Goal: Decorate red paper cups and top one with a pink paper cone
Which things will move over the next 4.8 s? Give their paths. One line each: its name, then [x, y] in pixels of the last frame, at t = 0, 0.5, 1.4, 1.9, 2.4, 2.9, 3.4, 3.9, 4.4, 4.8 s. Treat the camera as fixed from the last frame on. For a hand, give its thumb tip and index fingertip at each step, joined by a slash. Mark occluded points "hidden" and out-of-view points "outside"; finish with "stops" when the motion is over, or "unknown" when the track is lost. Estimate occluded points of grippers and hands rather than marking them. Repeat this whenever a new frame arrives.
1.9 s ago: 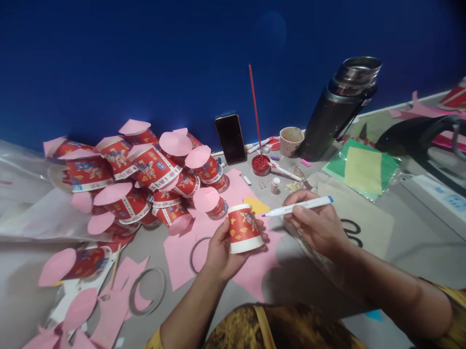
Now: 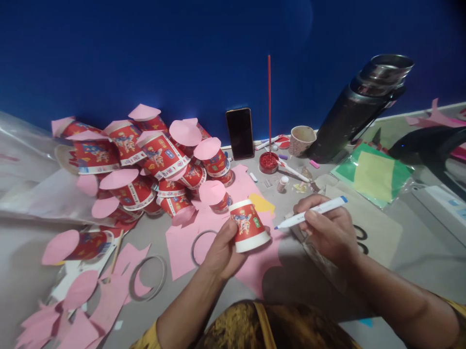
white marker with blue tip: [312, 213] [310, 213] [305, 235] [302, 236] [304, 234] [304, 239] [302, 240] [302, 245] stops
left hand: [235, 216]/[253, 211] [232, 215]/[247, 206] [240, 216]/[254, 214] [243, 218]/[253, 215] stops
right hand: [301, 210]/[298, 213] [302, 210]/[297, 213] [288, 240]/[287, 234] [286, 242]/[284, 235] [288, 241]/[287, 234] [289, 245]/[286, 238] [287, 247]/[283, 241] [288, 255]/[284, 250] [287, 251]/[285, 249] [288, 251]/[287, 252]

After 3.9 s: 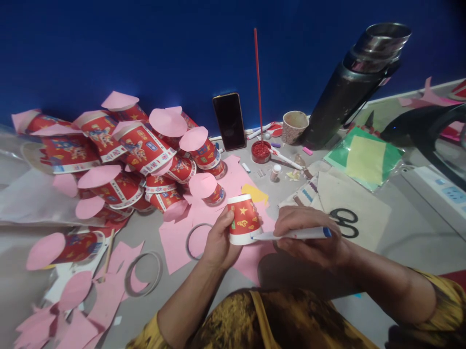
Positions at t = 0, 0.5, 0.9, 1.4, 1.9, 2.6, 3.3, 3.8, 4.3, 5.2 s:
left hand: [234, 209]/[246, 203] [236, 210]/[247, 203] [237, 210]/[248, 204] [237, 211]/[249, 205] [237, 212]/[248, 204] [233, 212]/[244, 197] [235, 211]/[245, 195] [235, 211]/[245, 196] [233, 212]/[244, 195] [232, 211]/[242, 193]
right hand: [279, 244]/[276, 239] [279, 240]/[277, 238] [280, 240]/[278, 241] [281, 238]/[277, 237] [279, 240]/[274, 236] [280, 237]/[276, 235] [277, 242]/[273, 239] [277, 240]/[274, 237] [279, 237]/[275, 235] [281, 233]/[277, 231]

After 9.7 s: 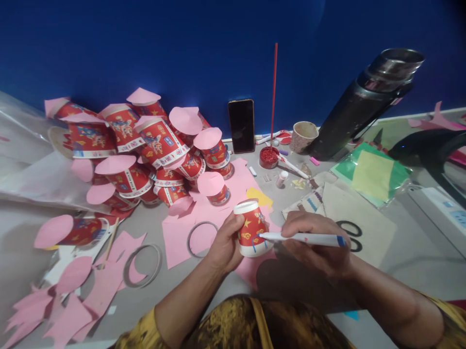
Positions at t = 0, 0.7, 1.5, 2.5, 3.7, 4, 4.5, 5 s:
white marker with blue tip: [302, 238] [305, 237] [304, 240] [306, 238] [309, 235] [311, 234] [307, 237] [308, 238]
right hand: [287, 242]/[285, 241] [287, 241]/[285, 239] [286, 243]/[283, 241] [289, 240]/[287, 240] [291, 234]/[289, 238] [292, 233]/[291, 239] [291, 239]/[291, 245] [290, 240]/[292, 248]

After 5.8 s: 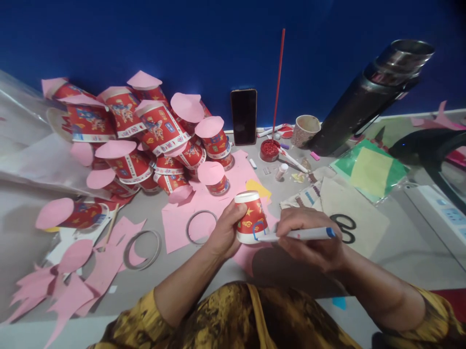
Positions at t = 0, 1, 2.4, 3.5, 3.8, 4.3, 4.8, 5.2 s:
white marker with blue tip: [297, 235] [299, 228] [298, 231] [305, 228] stops
left hand: [248, 204]/[254, 192] [248, 204]/[255, 199] [249, 205]/[254, 197] [248, 205]/[253, 197] [249, 207]/[255, 200] stops
right hand: [278, 239]/[279, 242] [283, 232]/[280, 232] [282, 232]/[280, 234] [286, 228]/[285, 231] stops

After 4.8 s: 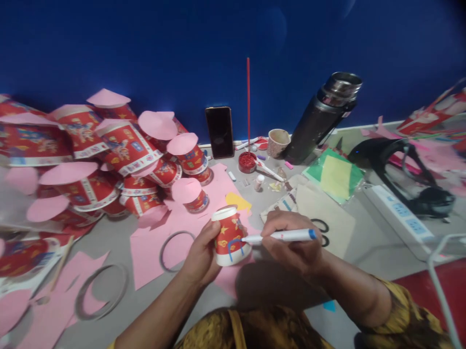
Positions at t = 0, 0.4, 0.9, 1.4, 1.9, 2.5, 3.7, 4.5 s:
white marker with blue tip: [279, 237] [278, 239] [284, 240] [279, 239] [278, 242] [273, 251] [276, 244] [277, 243]
right hand: [265, 239]/[264, 243] [264, 242]/[263, 245] [264, 243]/[266, 251] [261, 246]/[264, 253] [261, 247]/[261, 251] [259, 254]/[258, 260] [261, 250]/[261, 256] [261, 246]/[262, 252]

